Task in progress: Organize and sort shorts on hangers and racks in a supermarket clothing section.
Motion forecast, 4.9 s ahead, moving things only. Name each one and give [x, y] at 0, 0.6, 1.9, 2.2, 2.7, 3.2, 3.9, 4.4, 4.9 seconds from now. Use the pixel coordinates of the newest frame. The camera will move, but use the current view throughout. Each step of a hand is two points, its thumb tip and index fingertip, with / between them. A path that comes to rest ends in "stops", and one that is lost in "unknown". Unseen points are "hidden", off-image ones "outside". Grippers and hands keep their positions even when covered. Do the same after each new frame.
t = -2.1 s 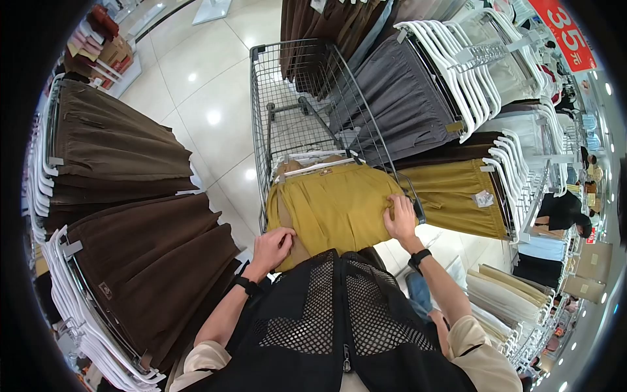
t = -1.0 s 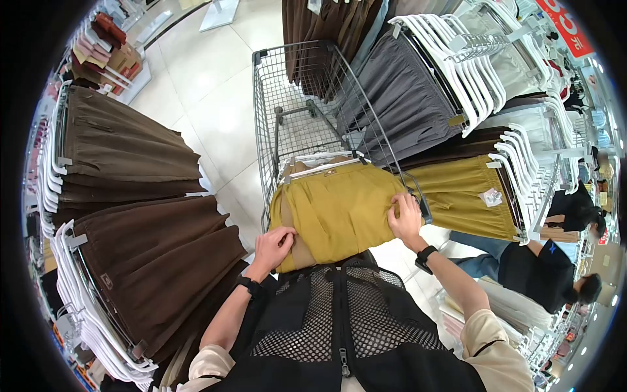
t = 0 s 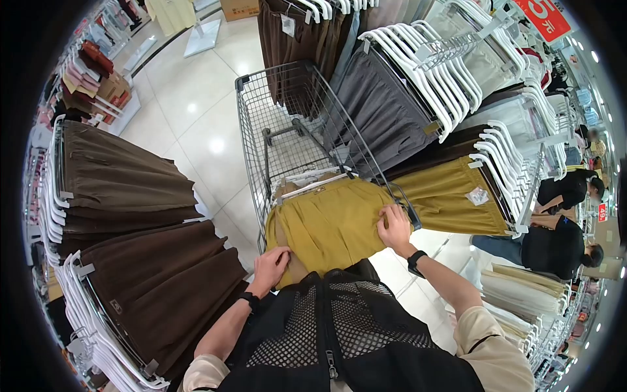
mustard yellow shorts on a white hanger: [453, 200] [453, 200] [453, 200] [452, 199] [455, 228] [397, 241] [383, 246] [349, 236] [329, 202]
left hand: [287, 253]/[288, 250] [288, 254]/[290, 251] [321, 264]/[309, 249] [323, 263]/[312, 249] [372, 266]/[369, 243] [405, 268]/[404, 255] [385, 326]/[383, 314] [326, 326]/[328, 316] [304, 308]/[297, 305]
right hand: [384, 219]/[384, 214] [385, 218]/[386, 214] [512, 228]/[521, 224] [507, 213]/[516, 214] [509, 251]/[516, 255] [531, 273]/[537, 269] [517, 274]/[524, 265] [444, 289]/[460, 270] [325, 148]/[335, 134]

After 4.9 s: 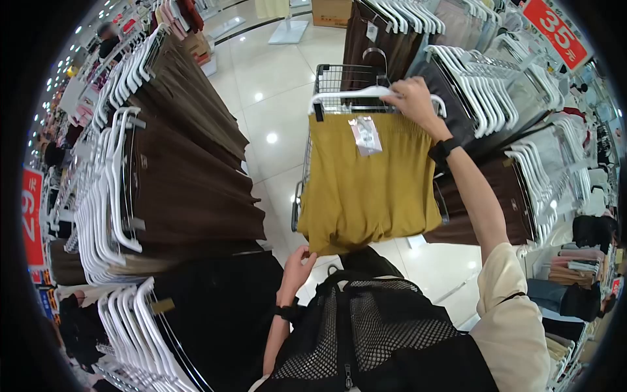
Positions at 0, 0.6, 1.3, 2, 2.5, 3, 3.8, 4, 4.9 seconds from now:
mustard yellow shorts on a white hanger: [370, 178] [364, 201] [366, 205] [314, 185] stops
brown shorts on a white hanger: [485, 201] [485, 201] [485, 201] [485, 201] [485, 201] [489, 213] [442, 208] [435, 211] [377, 188]
left hand: [316, 256]/[311, 253] [310, 213]/[306, 213] [316, 218]/[316, 210] [323, 216]/[322, 210] [348, 222]/[344, 201] [406, 234]/[413, 223] [434, 259]/[435, 248] [426, 260]/[426, 248] [315, 199]/[325, 205]
right hand: [384, 100]/[393, 94] [384, 167]/[386, 162] [402, 220]/[405, 212] [407, 229]/[413, 219] [535, 228]/[547, 224] [544, 228]/[548, 230] [580, 226]/[582, 224] [574, 215]/[578, 213] [396, 108]/[401, 106]

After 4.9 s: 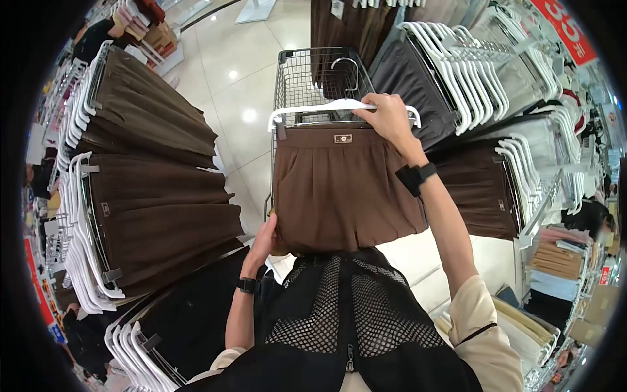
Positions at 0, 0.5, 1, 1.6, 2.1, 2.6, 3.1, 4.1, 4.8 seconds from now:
brown shorts on a white hanger: [345, 188] [341, 203] [347, 198] stops
brown shorts on a white hanger: [475, 191] [475, 191] [475, 191] [475, 191] [475, 191] [475, 191] [475, 191] [475, 191] [469, 226]
left hand: [274, 216]/[287, 217] [288, 201]/[281, 187] [283, 223]/[285, 205] [282, 222]/[286, 207] [286, 222]/[291, 200] [286, 223]/[292, 201] [286, 224]/[293, 202] [326, 220]/[340, 204] [448, 242]/[463, 210]
right hand: [357, 109]/[364, 104] [347, 169]/[346, 164] [376, 202]/[377, 192] [394, 203]/[394, 191] [397, 204]/[399, 191] [399, 203]/[402, 192] [400, 204]/[404, 194] [522, 223]/[528, 222] [530, 266]/[535, 267]

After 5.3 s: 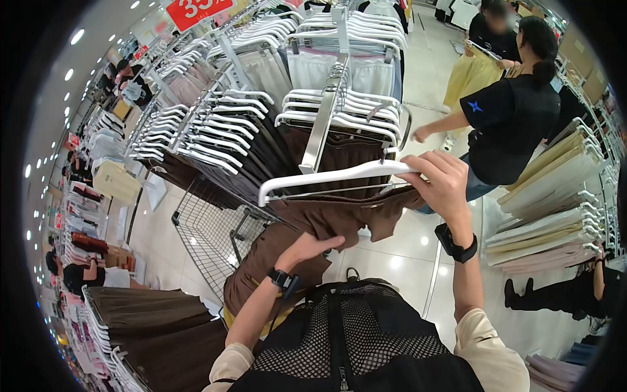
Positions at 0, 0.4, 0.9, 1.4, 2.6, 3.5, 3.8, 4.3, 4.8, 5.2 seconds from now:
brown shorts on a white hanger: [343, 214] [331, 202] [301, 219] [260, 272] [277, 266] [267, 278] [272, 269] stops
brown shorts on a white hanger: [343, 152] [343, 152] [343, 152] [343, 152] [343, 152] [343, 152] [343, 152] [343, 152] [343, 152] [336, 176]
left hand: [341, 239]/[334, 229] [351, 281]/[349, 276] [322, 297]/[319, 284] [282, 325]/[280, 319] [229, 315]/[231, 326] [209, 322]/[212, 333] [228, 317]/[227, 325] [249, 317]/[232, 309] [272, 312]/[261, 301] [280, 307]/[275, 296]
right hand: [402, 173]/[409, 161] [385, 130]/[396, 117] [284, 161]/[286, 143] [161, 241]/[159, 229] [245, 233]/[242, 229] [274, 250]/[271, 238] [276, 256]/[272, 246] [330, 192]/[333, 178] [351, 122]/[339, 121] [369, 122]/[350, 128]

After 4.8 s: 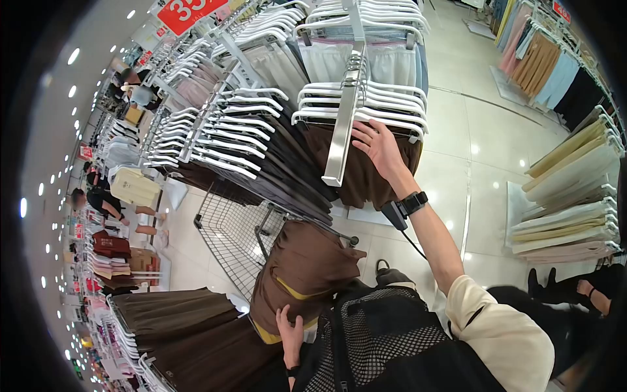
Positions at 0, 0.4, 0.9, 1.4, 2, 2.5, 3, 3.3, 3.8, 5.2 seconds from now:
brown shorts on a white hanger: [361, 167] [361, 172] [370, 226] [345, 261] [289, 258] [268, 263] [278, 254] [295, 261] [301, 266] [301, 265]
left hand: [299, 317]/[288, 306] [308, 313]/[302, 301] [341, 272]/[317, 240] [335, 291]/[331, 274] [311, 314]/[317, 306] [272, 325]/[274, 315] [257, 320]/[262, 322] [253, 322]/[254, 319] [249, 314]/[248, 311] [251, 303]/[252, 298]
right hand: [375, 118]/[361, 117] [396, 120]/[375, 127] [429, 200]/[413, 215] [319, 238]/[301, 240] [169, 266]/[168, 268] [173, 239]/[174, 238] [203, 227]/[206, 223] [237, 225]/[240, 225] [253, 226]/[257, 225] [293, 260]/[286, 246]

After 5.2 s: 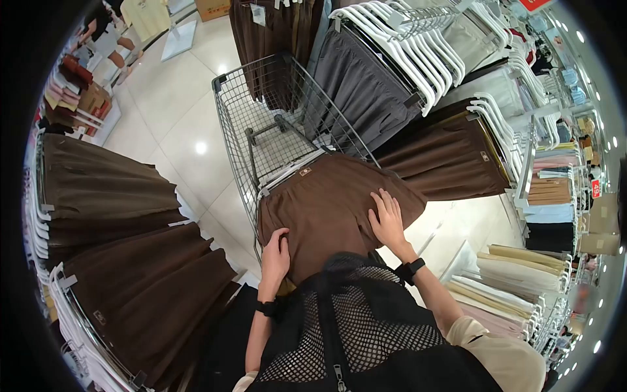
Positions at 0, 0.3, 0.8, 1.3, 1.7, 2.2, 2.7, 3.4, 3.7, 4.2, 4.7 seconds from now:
brown shorts on a white hanger: [446, 162] [446, 162] [446, 162] [446, 162] [446, 162] [446, 162] [458, 172] [447, 224] [423, 250] [393, 239] [328, 213]
left hand: [285, 238]/[286, 231] [285, 239]/[286, 232] [285, 240]/[287, 232] [309, 250]/[297, 232] [358, 265]/[338, 243] [356, 265]/[334, 240] [356, 266]/[338, 240] [421, 259]/[418, 224] [470, 267]/[463, 240] [418, 288]/[399, 271] [365, 290]/[350, 283]
right hand: [372, 212]/[375, 194] [375, 211]/[377, 195] [383, 213]/[381, 207] [386, 213]/[383, 210] [496, 197]/[498, 190] [517, 160]/[506, 151] [524, 165]/[512, 154] [512, 249]/[510, 239] [510, 280]/[506, 271] [494, 284]/[484, 278] [433, 163]/[410, 169]

